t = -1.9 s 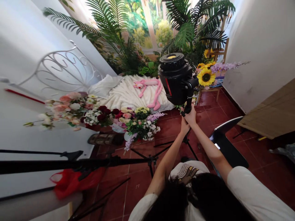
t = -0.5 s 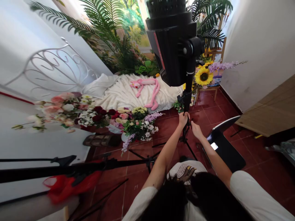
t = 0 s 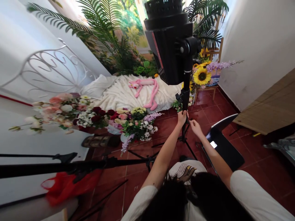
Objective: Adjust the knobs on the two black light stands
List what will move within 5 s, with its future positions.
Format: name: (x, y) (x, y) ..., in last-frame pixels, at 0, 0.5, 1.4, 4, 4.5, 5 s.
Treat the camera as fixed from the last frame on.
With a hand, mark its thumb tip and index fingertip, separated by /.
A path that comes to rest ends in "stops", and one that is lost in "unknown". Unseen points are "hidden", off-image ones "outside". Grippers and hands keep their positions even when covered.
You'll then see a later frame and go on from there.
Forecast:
black light stand with cylindrical LED light: (185, 98) (186, 99) (186, 98) (181, 121) stops
black light stand with dome reflector lamp: (106, 163) (106, 163) (106, 163) (98, 160) (96, 156) (70, 152)
left hand: (185, 109)/(187, 116) (185, 108)/(187, 116) (179, 121)/(180, 124) (108, 158)/(107, 158) (112, 156)/(104, 156) (104, 160)/(103, 156)
right hand: (188, 120)/(191, 125) (184, 122)/(191, 126) (187, 123)/(188, 130) (110, 156)/(109, 154) unknown

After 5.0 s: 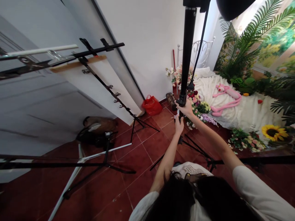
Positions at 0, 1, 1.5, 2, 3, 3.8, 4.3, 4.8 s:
black light stand with cylindrical LED light: (256, 162) (256, 162) (256, 162) (256, 162) (256, 162) (256, 162) outside (292, 153)
left hand: (182, 116)/(181, 114) (182, 116)/(182, 114) (182, 116)/(182, 115) (183, 116)/(182, 114) (183, 116)/(183, 115) (238, 143)/(237, 143) (269, 156)/(268, 161) (266, 157)/(259, 160)
right hand: (174, 101)/(176, 103) (186, 119)/(184, 117) (187, 117)/(183, 114) (184, 115)/(186, 111) (184, 113)/(189, 115) (234, 154)/(234, 156) (252, 170)/(248, 166) (256, 165)/(255, 171)

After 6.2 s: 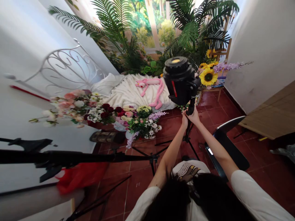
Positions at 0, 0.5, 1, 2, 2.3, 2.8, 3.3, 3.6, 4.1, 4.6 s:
black light stand with dome reflector lamp: (55, 159) (55, 159) (55, 159) (55, 159) (55, 159) (55, 159) (55, 159) (55, 159) (55, 159) (65, 160)
right hand: (184, 111)/(188, 105) (185, 111)/(188, 105) (192, 119)/(195, 116) (192, 122)/(196, 123) (192, 122)/(196, 123) (193, 119)/(194, 123) (187, 126)/(189, 128) (175, 130)/(177, 133) (142, 141)/(147, 143) (111, 146)/(124, 148)

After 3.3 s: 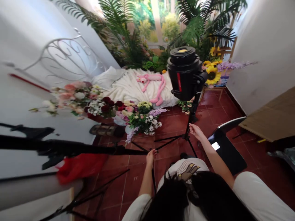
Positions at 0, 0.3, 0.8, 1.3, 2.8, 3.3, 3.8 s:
black light stand with dome reflector lamp: (58, 147) (58, 147) (58, 147) (67, 150) (56, 157) (61, 152) (59, 153)
left hand: (153, 150)/(155, 151) (117, 162)/(120, 161) unknown
right hand: (188, 123)/(189, 126) (175, 127)/(177, 130) (142, 136)/(147, 138) (111, 139)/(124, 142) unknown

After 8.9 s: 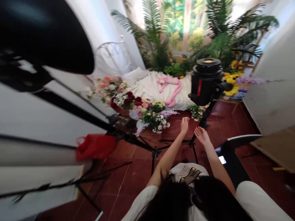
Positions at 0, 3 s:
black light stand with cylindrical LED light: (207, 112) (211, 103)
left hand: (185, 117)/(189, 119) (202, 113)/(202, 118)
right hand: (198, 128)/(199, 127) (202, 103)/(210, 100)

